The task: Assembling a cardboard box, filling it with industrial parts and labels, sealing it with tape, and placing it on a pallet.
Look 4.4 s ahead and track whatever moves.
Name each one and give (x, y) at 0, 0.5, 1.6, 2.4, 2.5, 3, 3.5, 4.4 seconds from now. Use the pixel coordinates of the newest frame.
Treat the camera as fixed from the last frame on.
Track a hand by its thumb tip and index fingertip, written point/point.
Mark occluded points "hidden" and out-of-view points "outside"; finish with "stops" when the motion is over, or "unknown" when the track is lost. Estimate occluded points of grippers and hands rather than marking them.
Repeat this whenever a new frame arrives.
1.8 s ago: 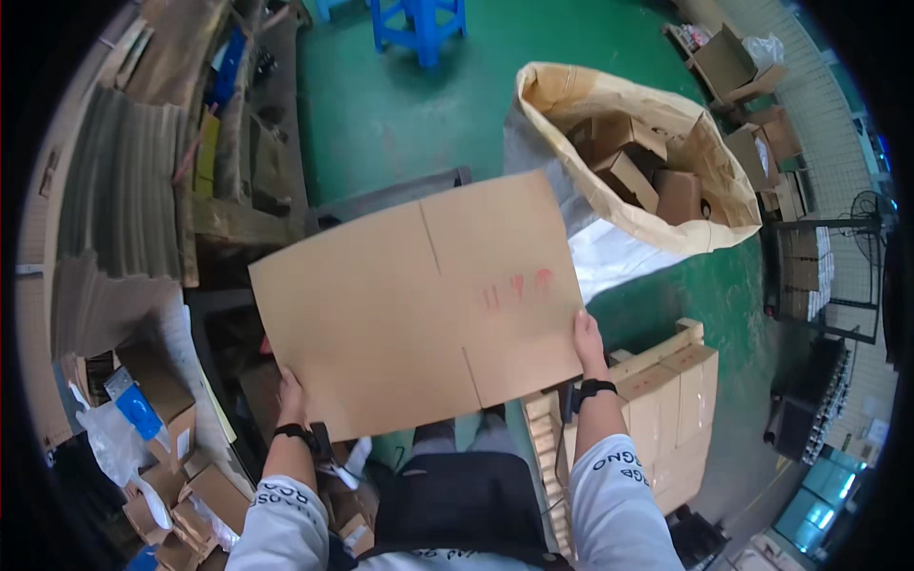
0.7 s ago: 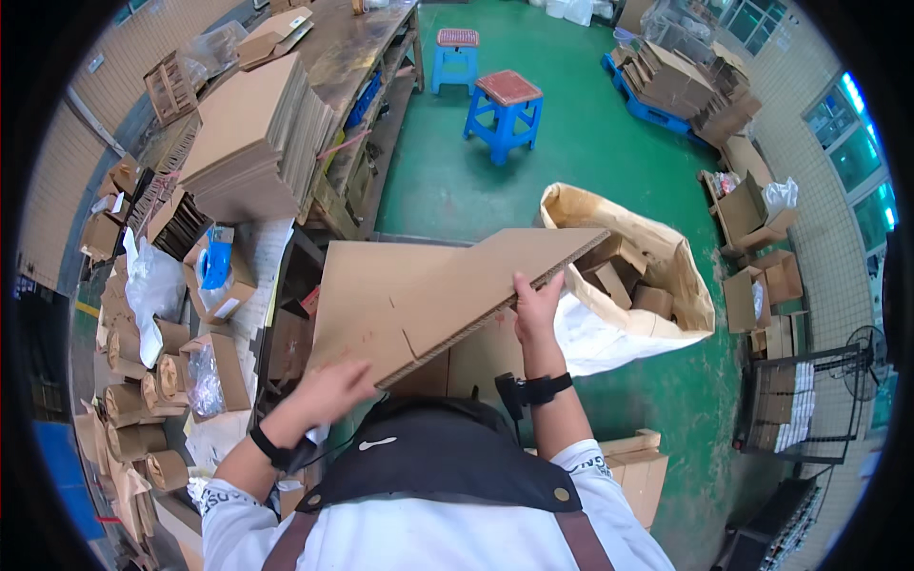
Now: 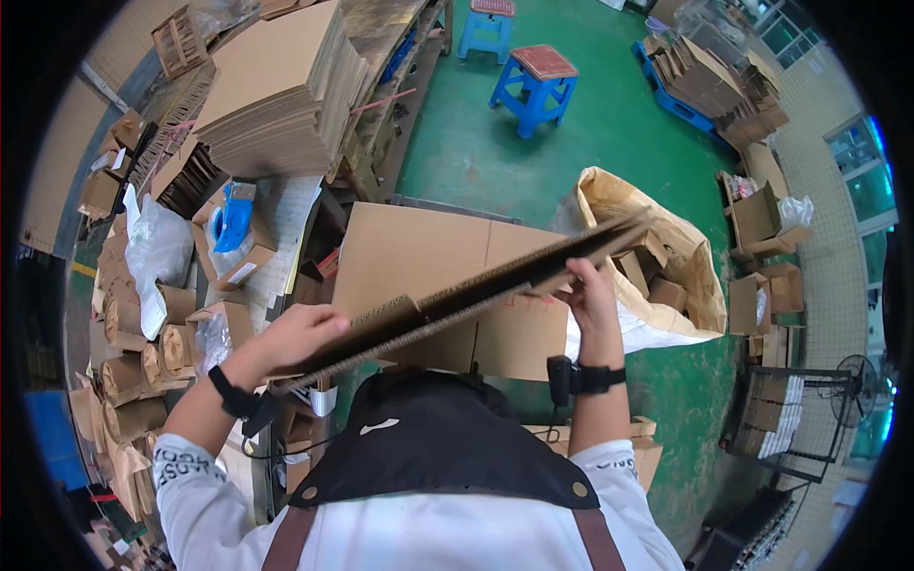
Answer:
large cardboard box: (464, 300) (434, 282) (525, 276) (491, 314) (487, 287) (508, 239) (465, 257) (467, 278)
left hand: (348, 334)/(346, 324) (283, 308)/(297, 295) (267, 309)/(287, 287) (316, 346)/(319, 366) (316, 324)/(321, 336) (324, 234)/(321, 212) (406, 195)/(342, 190) (427, 334)/(434, 282)
right hand: (572, 263)/(579, 247) (609, 294)/(600, 250) (642, 186)/(601, 202) (687, 260)/(677, 228) (699, 270)/(693, 228) (662, 345)/(672, 304) (601, 323)/(597, 293) (519, 302)/(564, 264)

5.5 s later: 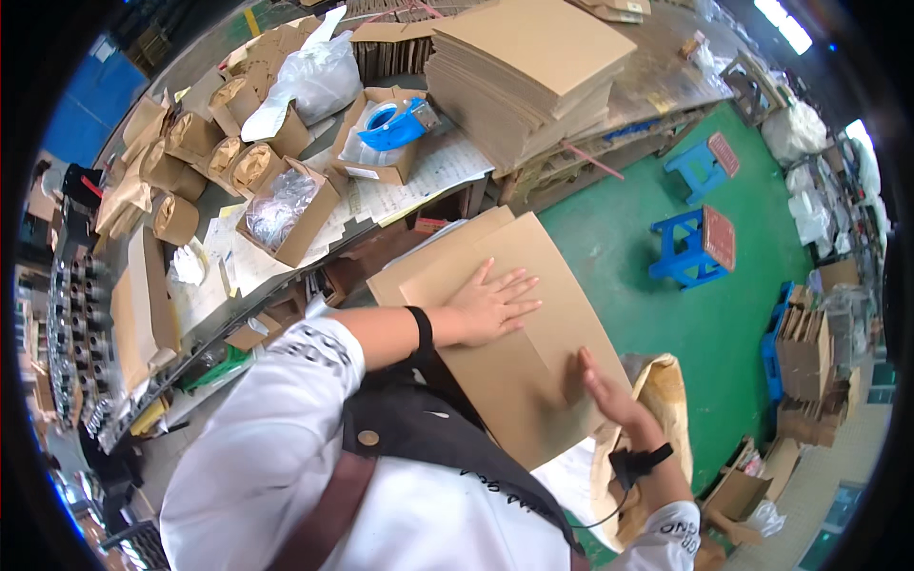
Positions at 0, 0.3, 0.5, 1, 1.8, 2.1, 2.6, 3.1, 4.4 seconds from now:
large cardboard box: (521, 343) (524, 342) (511, 341) (504, 333) (490, 318) (498, 324) (498, 324) (499, 334) (495, 345)
blue tape dispenser: (396, 126) (396, 126) (396, 126) (400, 129) (553, 354) (534, 366) (528, 358) (470, 271) (571, 449)
left hand: (517, 325)/(534, 303) (501, 264)/(494, 226) (490, 270)/(485, 236) unknown
right hand: (577, 382)/(574, 353) (604, 392)/(626, 381) (604, 402)/(617, 397) (399, 142)/(402, 141) (551, 395)/(570, 348) (537, 404)/(555, 363) (528, 396)/(550, 352) (465, 302)/(505, 285) (577, 443)/(578, 449)

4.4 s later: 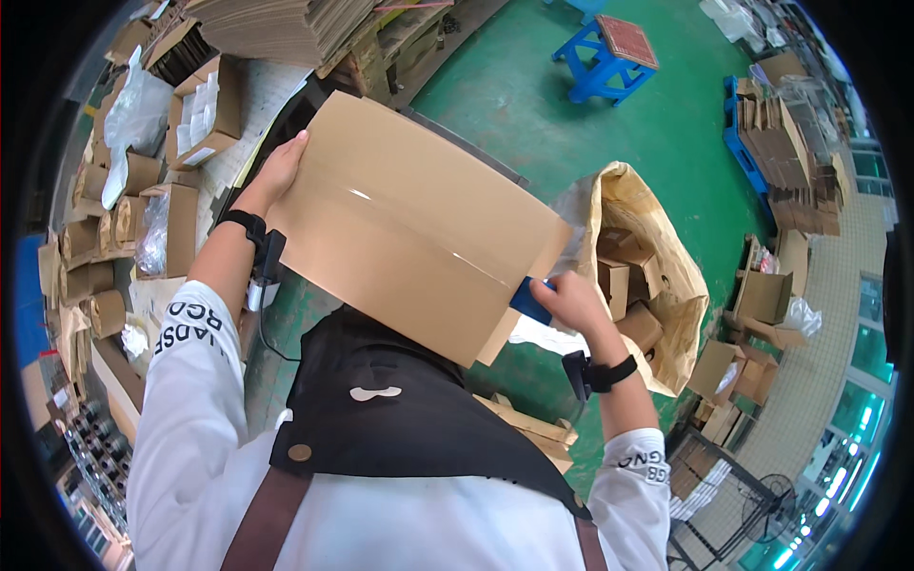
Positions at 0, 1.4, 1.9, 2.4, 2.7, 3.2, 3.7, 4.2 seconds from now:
large cardboard box: (411, 228) (424, 204) (438, 209) stops
blue tape dispenser: (533, 298) (550, 304) (142, 276) (147, 321) stops
white label strip: (105, 157) (105, 157) (105, 157) (105, 157) (107, 133) (127, 103) (130, 155) (130, 155)
cardboard grid divider: hidden hidden hidden (96, 107) (96, 107) (96, 107) (96, 107) (132, 90)
left hand: (306, 131)/(320, 140) (319, 184)/(323, 170) (170, 319)/(178, 298) (139, 289)/(122, 288) (104, 116)/(112, 118) (140, 77)/(142, 67) (111, 84)/(117, 86) (145, 100)/(135, 105)
right hand: (537, 288)/(548, 295) (552, 319)/(555, 328) (228, 370)/(193, 325) outside outside outside outside outside

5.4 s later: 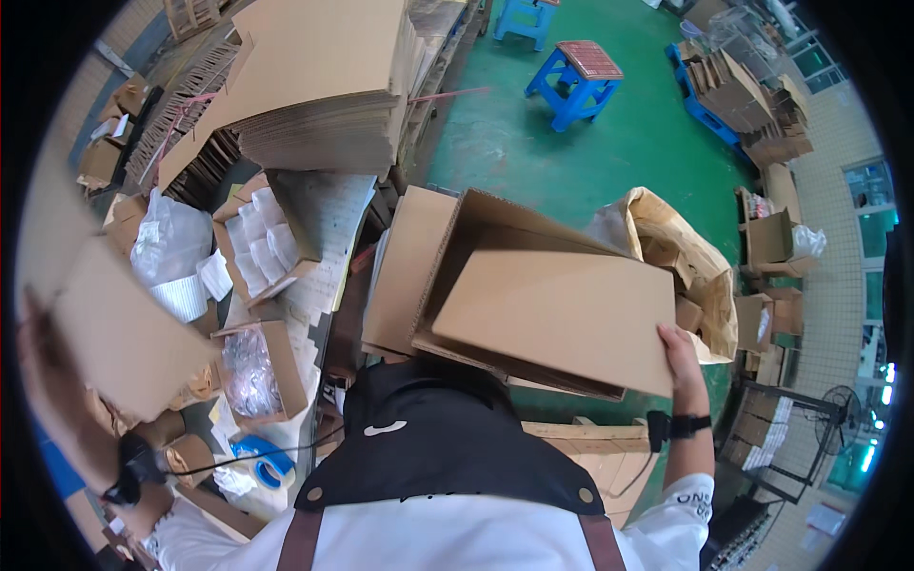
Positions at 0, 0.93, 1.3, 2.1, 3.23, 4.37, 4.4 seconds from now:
flat cardboard sheet: (560, 317) (517, 323) (517, 323) (517, 323) hidden hidden hidden
cardboard grid divider: hidden (545, 290) (521, 295) (508, 321) hidden (513, 305) (513, 305)
paper-wrapped cylinder: hidden hidden hidden hidden (200, 364) (487, 247) (488, 244)
right hand: (659, 325)/(649, 321) (585, 339)/(581, 333) (545, 321)/(550, 339) (535, 330)/(537, 317) (221, 382)/(220, 366) (486, 267)/(492, 260) (485, 267)/(489, 260)

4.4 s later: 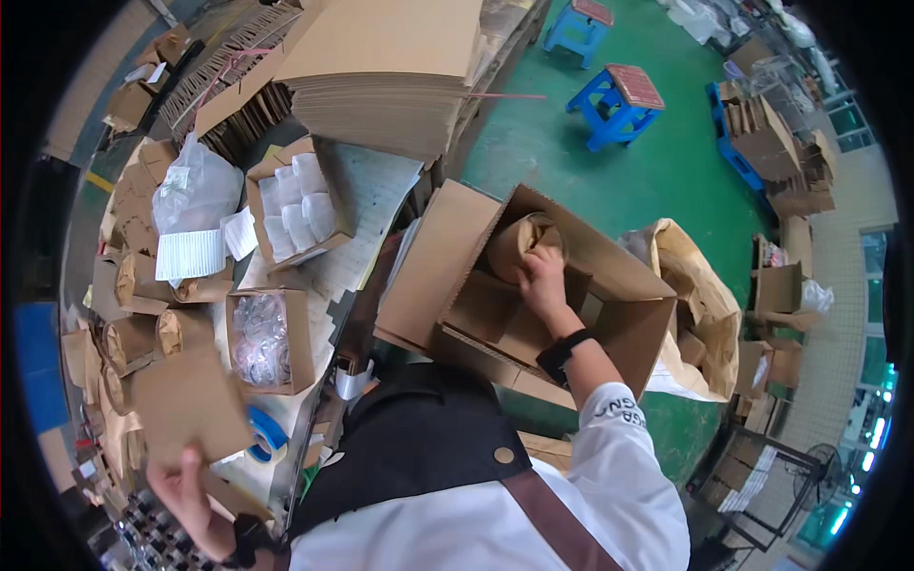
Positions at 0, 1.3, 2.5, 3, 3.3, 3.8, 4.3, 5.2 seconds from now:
paper-wrapped cylinder: (526, 248) hidden hidden hidden (506, 255) stops
paper-wrapped cylinder: (190, 408) hidden hidden hidden (470, 303) stops
paper-wrapped cylinder: (141, 284) hidden (165, 247) (421, 262) (576, 262) (568, 278) (551, 281) (551, 281)
paper-wrapped cylinder: hidden hidden (131, 362) (121, 394) (138, 414) (517, 284) (528, 316) hidden
left hand: (187, 450)/(177, 430) (477, 329)/(478, 310) (143, 364)/(136, 364) (111, 420)/(116, 413) (117, 441)/(120, 431) (518, 334)/(495, 287) (538, 343)/(527, 319) (232, 324)/(215, 313)
right hand: (517, 271)/(522, 264) (511, 338)/(497, 328) (155, 262)/(156, 247) (436, 286)/(445, 236) (572, 271)/(585, 269) (560, 310)/(565, 293) (539, 373)/(535, 364) (360, 348)/(339, 355)

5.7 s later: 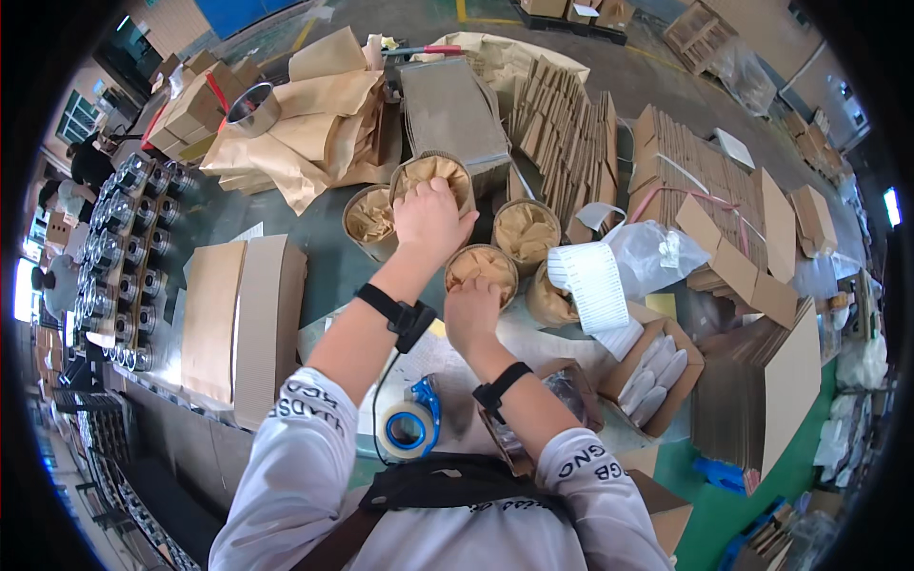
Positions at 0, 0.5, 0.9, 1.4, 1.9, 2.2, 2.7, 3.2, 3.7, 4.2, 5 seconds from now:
large cardboard box: (650, 514) (650, 514) (650, 514) (650, 514) (650, 514) outside (626, 555) (610, 541) stops
paper-wrapped cylinder: (481, 278) (582, 451) outside (596, 561) (597, 553) stops
paper-wrapped cylinder: (431, 188) (410, 209) (531, 367) outside outside stops
white foam-wrapped packet: hidden hidden hidden hidden hidden hidden (620, 381) (620, 381) (626, 388) (694, 454) (590, 525)
white foam-wrapped packet: (643, 397) (643, 397) (643, 397) (643, 397) (643, 397) (643, 397) (643, 397) (643, 397) (647, 405) (706, 497) (613, 519)
left hand: (472, 216)/(440, 196) (388, 200)/(381, 199) (503, 392)/(489, 328) outside outside/(556, 570) (606, 565)/(624, 555) (624, 490)/(614, 481) (644, 367)/(640, 355) (630, 401)/(634, 389) (715, 431)/(710, 427) (623, 507)/(604, 520)
right hand: (452, 307)/(464, 296) (607, 482)/(599, 462) outside (591, 566)/(591, 566) outside outside outside (676, 468)/(675, 465) (653, 409)/(653, 405) (734, 488)/(733, 466) (625, 515)/(616, 508)

